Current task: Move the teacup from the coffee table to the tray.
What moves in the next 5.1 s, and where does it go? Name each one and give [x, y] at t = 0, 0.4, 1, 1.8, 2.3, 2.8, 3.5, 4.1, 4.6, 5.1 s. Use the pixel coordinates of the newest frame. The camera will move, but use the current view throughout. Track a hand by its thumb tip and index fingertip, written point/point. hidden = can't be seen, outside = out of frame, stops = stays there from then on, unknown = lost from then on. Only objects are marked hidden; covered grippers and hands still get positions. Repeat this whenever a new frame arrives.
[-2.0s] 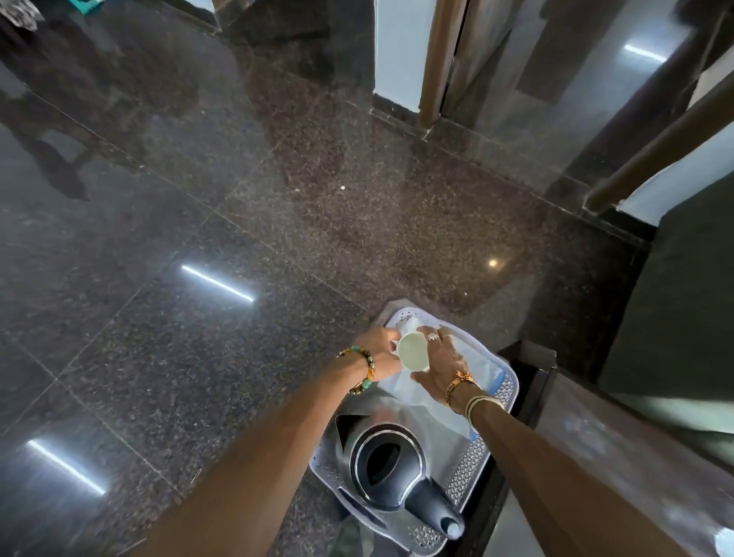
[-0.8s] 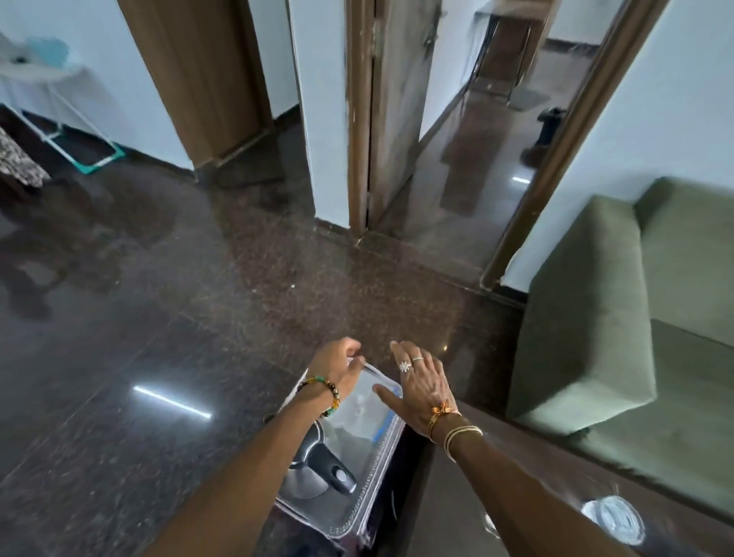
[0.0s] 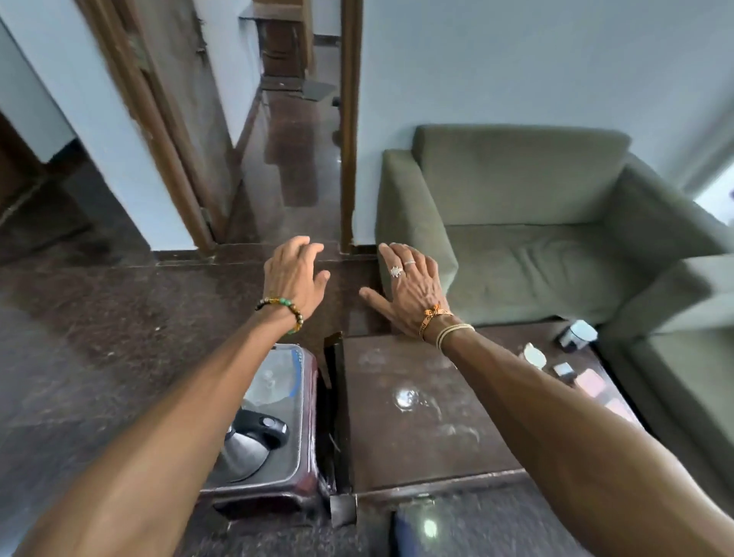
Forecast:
white teacup: hidden [546, 405] [546, 405] [546, 405] [546, 405] [546, 405] [562, 375] [511, 328] [369, 383] [272, 376]
left hand: [323, 275]/[317, 250] [440, 290]/[446, 263] [636, 378]/[645, 353] [668, 363]/[670, 352] [596, 388]/[591, 375] [540, 411]/[530, 388] [554, 391]/[549, 369] [514, 352]/[503, 321] [369, 416]/[356, 377] [269, 403]/[259, 374]
right hand: [363, 287]/[385, 247] [539, 306]/[562, 266] outside outside [648, 412]/[654, 390] [561, 426]/[562, 399] [562, 387]/[561, 366] [515, 354]/[505, 313] [368, 418]/[364, 369] [275, 403]/[270, 358]

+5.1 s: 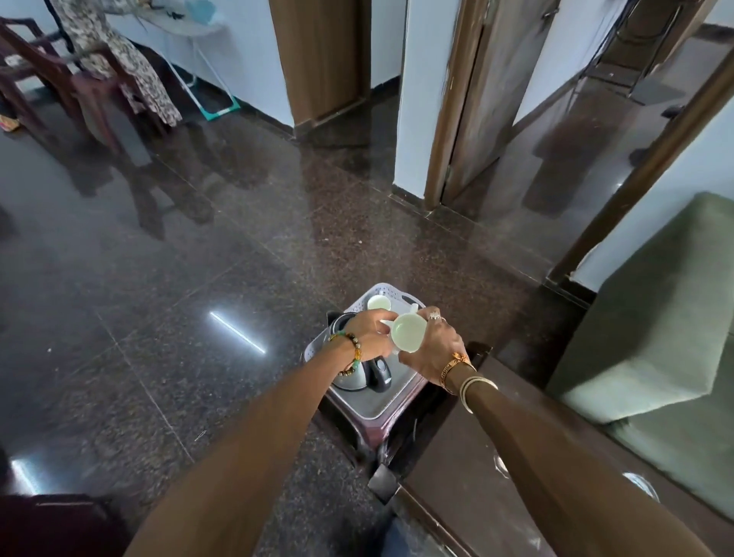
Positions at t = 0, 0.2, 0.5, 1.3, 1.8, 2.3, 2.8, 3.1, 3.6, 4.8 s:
white teacup: [408, 332] [410, 311] [410, 304] [399, 319] stops
left hand: [390, 350]/[400, 322] [390, 324]/[401, 303] [393, 308]/[402, 296] [387, 319]/[391, 313] [386, 308]/[388, 307] [441, 300]/[449, 291] [517, 322]/[519, 306] [615, 415]/[620, 389] outside unknown
right hand: [395, 354]/[417, 317] [400, 330]/[416, 296] [406, 317]/[416, 288] [401, 329]/[407, 306] [416, 326]/[422, 298] [451, 310]/[477, 275] [521, 357]/[582, 333] [627, 482]/[732, 481] outside unknown

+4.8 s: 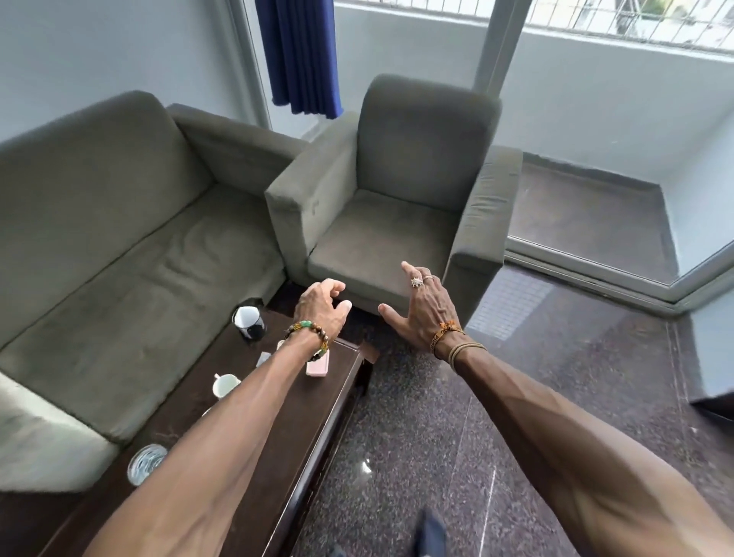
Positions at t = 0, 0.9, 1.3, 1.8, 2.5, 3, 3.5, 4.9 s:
white teacup: [226, 387] [226, 387] [226, 387] [226, 387] [229, 388] [162, 366] outside hidden
left hand: [347, 302]/[342, 288] [263, 331]/[254, 325] [202, 363]/[193, 359] [209, 398]/[199, 398] [233, 401]/[219, 392] [178, 378]/[157, 371] outside outside
right hand: [382, 305]/[407, 265] [286, 318]/[279, 278] [224, 352]/[213, 314] [238, 389]/[224, 361] [233, 400]/[229, 382] [169, 381]/[155, 364] outside unknown

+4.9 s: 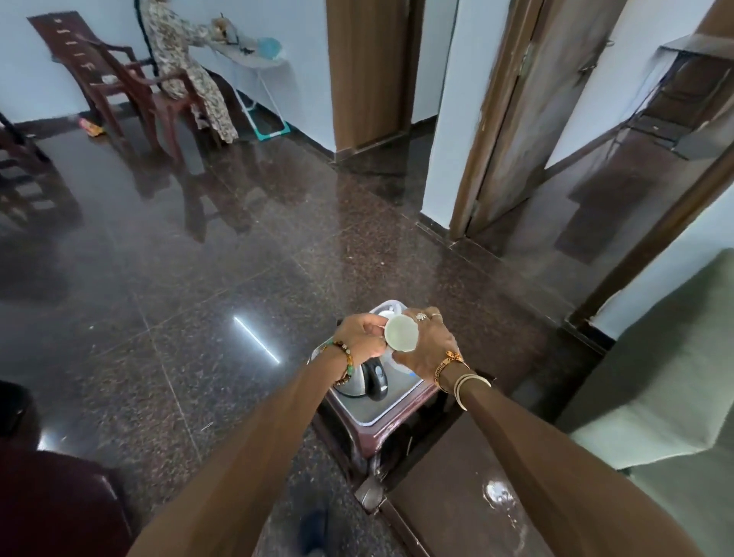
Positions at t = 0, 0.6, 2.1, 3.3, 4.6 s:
white teacup: [401, 333] [396, 305] [370, 332] stops
left hand: [383, 351]/[388, 331] [378, 301]/[387, 294] [358, 325]/[362, 323] [631, 421]/[657, 384] unknown
right hand: [389, 352]/[403, 312] [390, 317]/[401, 295] [381, 332]/[378, 326] [683, 502]/outside unknown

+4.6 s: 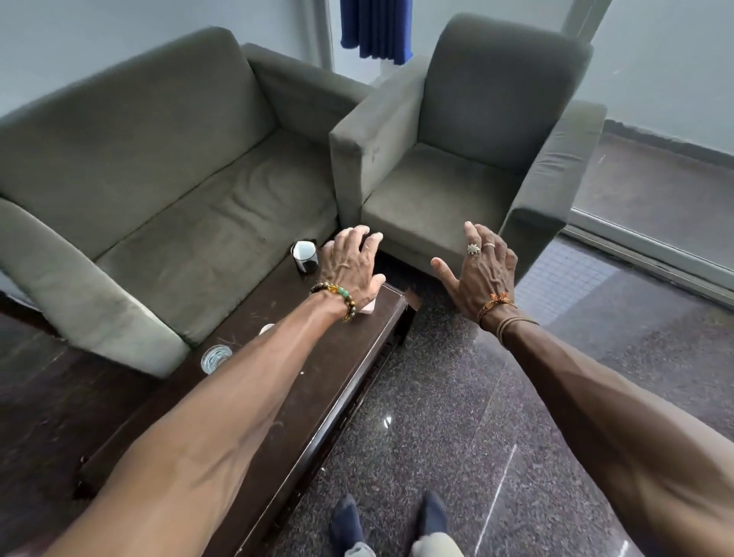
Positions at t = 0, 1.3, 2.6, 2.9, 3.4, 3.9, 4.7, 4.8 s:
white teacup: [267, 330] [267, 330] [274, 338] [264, 333] [121, 410] outside outside outside
left hand: [381, 278]/[375, 236] [250, 300]/[235, 286] [279, 346]/[266, 336] [271, 338]/[254, 332] [142, 430]/[109, 431] outside outside outside
right hand: [437, 258]/[472, 226] [287, 268]/[287, 244] [283, 337]/[263, 333] [273, 334]/[257, 327] [146, 418]/[107, 415] outside outside outside

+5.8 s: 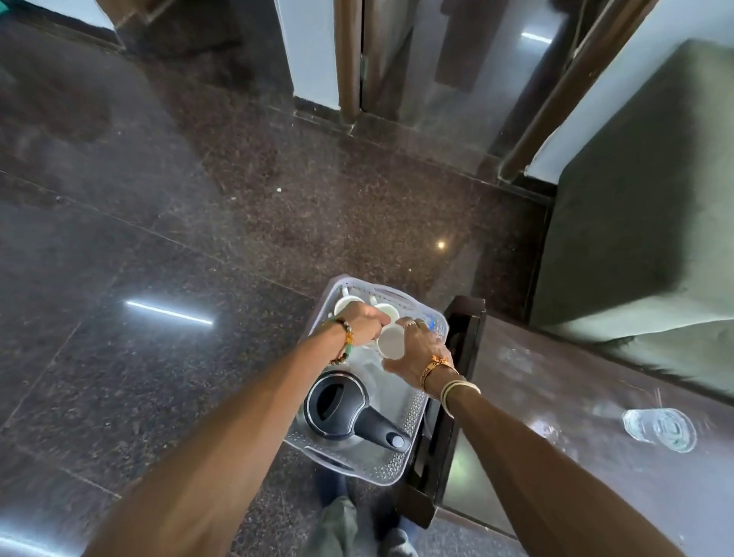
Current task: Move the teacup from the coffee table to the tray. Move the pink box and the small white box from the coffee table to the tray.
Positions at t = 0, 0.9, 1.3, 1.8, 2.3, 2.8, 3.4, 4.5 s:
white teacup: [392, 341] [373, 353] [375, 356] [375, 356] [375, 356] hidden hidden hidden
left hand: [376, 329]/[389, 326] [362, 341]/[367, 347] [368, 330]/[370, 328] [553, 298]/[553, 255] outside unknown
right hand: [381, 360]/[399, 320] [370, 371]/[380, 329] [424, 367]/[410, 321] [603, 322]/[643, 258] outside unknown

